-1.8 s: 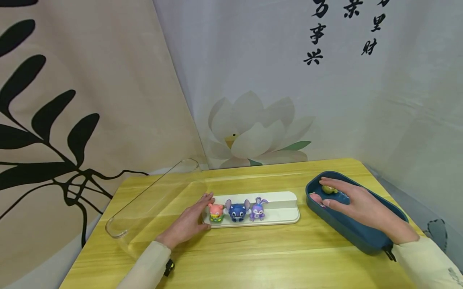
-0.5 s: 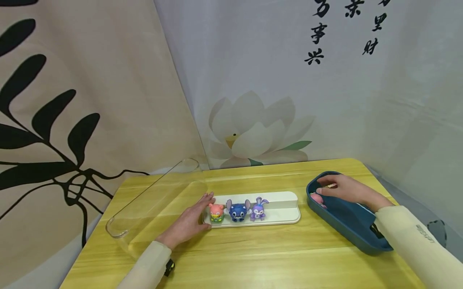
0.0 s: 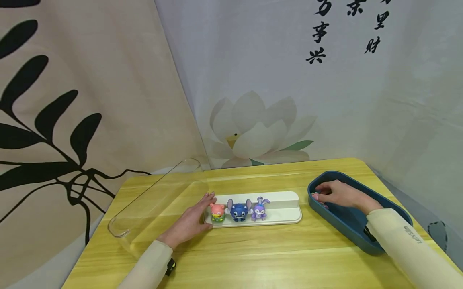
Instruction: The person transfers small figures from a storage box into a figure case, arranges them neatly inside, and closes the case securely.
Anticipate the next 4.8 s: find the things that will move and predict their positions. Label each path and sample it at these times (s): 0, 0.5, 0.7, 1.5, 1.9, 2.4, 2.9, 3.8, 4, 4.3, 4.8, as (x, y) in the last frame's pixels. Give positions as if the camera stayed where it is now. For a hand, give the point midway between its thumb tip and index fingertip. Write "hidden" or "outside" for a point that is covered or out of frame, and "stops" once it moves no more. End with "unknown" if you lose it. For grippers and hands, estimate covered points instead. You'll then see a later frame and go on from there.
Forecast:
pink figure with green and yellow fruit-slice hat: (318, 198) (317, 197) (318, 197) (324, 200) (324, 199) (325, 198) (325, 198) (327, 197) (329, 196) (333, 191) (338, 187)
right hand: (310, 194) (310, 198) (311, 200) (317, 199) (314, 197) (317, 200) (320, 202) (322, 201) (321, 200) (325, 196) (329, 188)

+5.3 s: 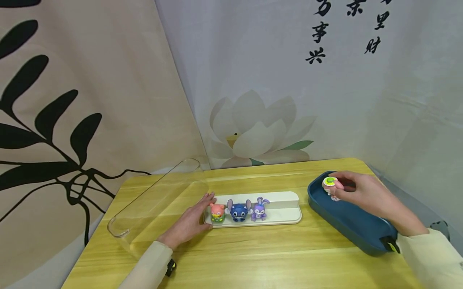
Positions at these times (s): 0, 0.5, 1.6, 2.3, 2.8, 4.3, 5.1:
pink figure with green and yellow fruit-slice hat: (333, 187) (321, 189) (292, 200) (284, 205) (279, 208) stops
right hand: (325, 184) (315, 187) (287, 200) (280, 203) (276, 205) (272, 207) (284, 197)

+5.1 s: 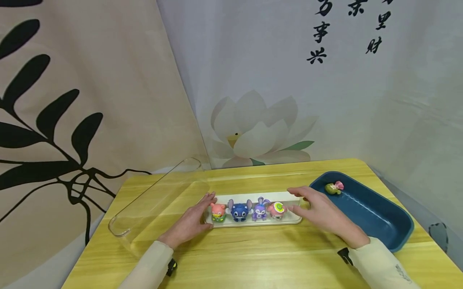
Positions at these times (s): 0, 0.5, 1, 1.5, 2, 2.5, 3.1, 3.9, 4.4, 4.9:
right hand: (284, 197) (308, 187) (321, 180) (324, 175) (322, 179) (326, 184) (328, 190) (323, 189) (323, 192) (325, 193)

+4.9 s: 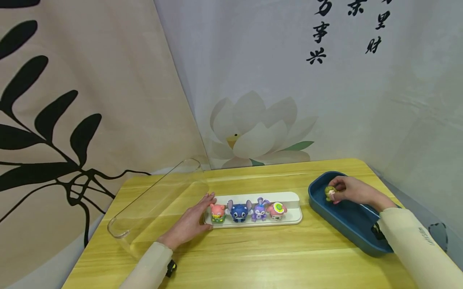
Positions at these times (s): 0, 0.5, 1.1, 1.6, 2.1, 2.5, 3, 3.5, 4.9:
olive-haired doll figure in pink dress: (331, 193) (332, 189) (327, 188) (321, 190) (314, 194) (306, 199) (300, 205) (297, 209) (293, 210)
right hand: (324, 193) (325, 189) (319, 184) (315, 185) (307, 190) (301, 197) (294, 201) (291, 207) (288, 209)

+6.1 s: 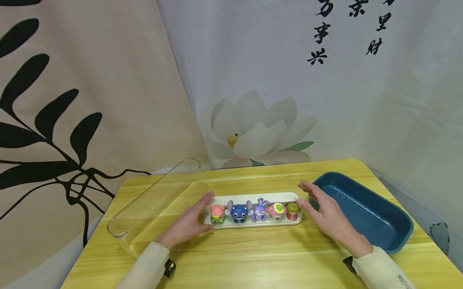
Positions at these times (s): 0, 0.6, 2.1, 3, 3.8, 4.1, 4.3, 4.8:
clear plastic case cover: (159, 205) (159, 205) (158, 206) (154, 195) (172, 195) (189, 193) (202, 188) (225, 182)
left hand: (209, 209) (187, 204) (125, 222) (111, 221) (121, 215) (137, 206) (148, 200) (172, 188)
right hand: (295, 190) (276, 192) (222, 196) (208, 178) (218, 168) (236, 169) (247, 168) (272, 171)

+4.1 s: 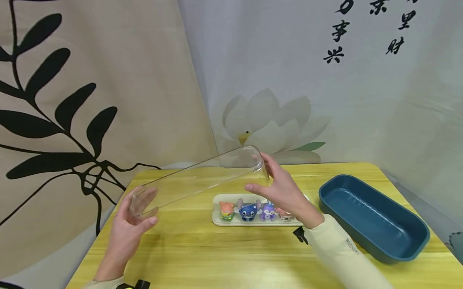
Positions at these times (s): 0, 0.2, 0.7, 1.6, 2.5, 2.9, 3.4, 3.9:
clear plastic case cover: (198, 189) (211, 185) (235, 181) (263, 186) (264, 190) (263, 193) (262, 196) (262, 197)
left hand: (148, 200) (158, 195) (181, 184) (210, 183) (216, 181) (217, 182) (217, 186) (217, 189)
right hand: (246, 168) (257, 168) (282, 171) (308, 181) (305, 187) (303, 188) (302, 190) (300, 191)

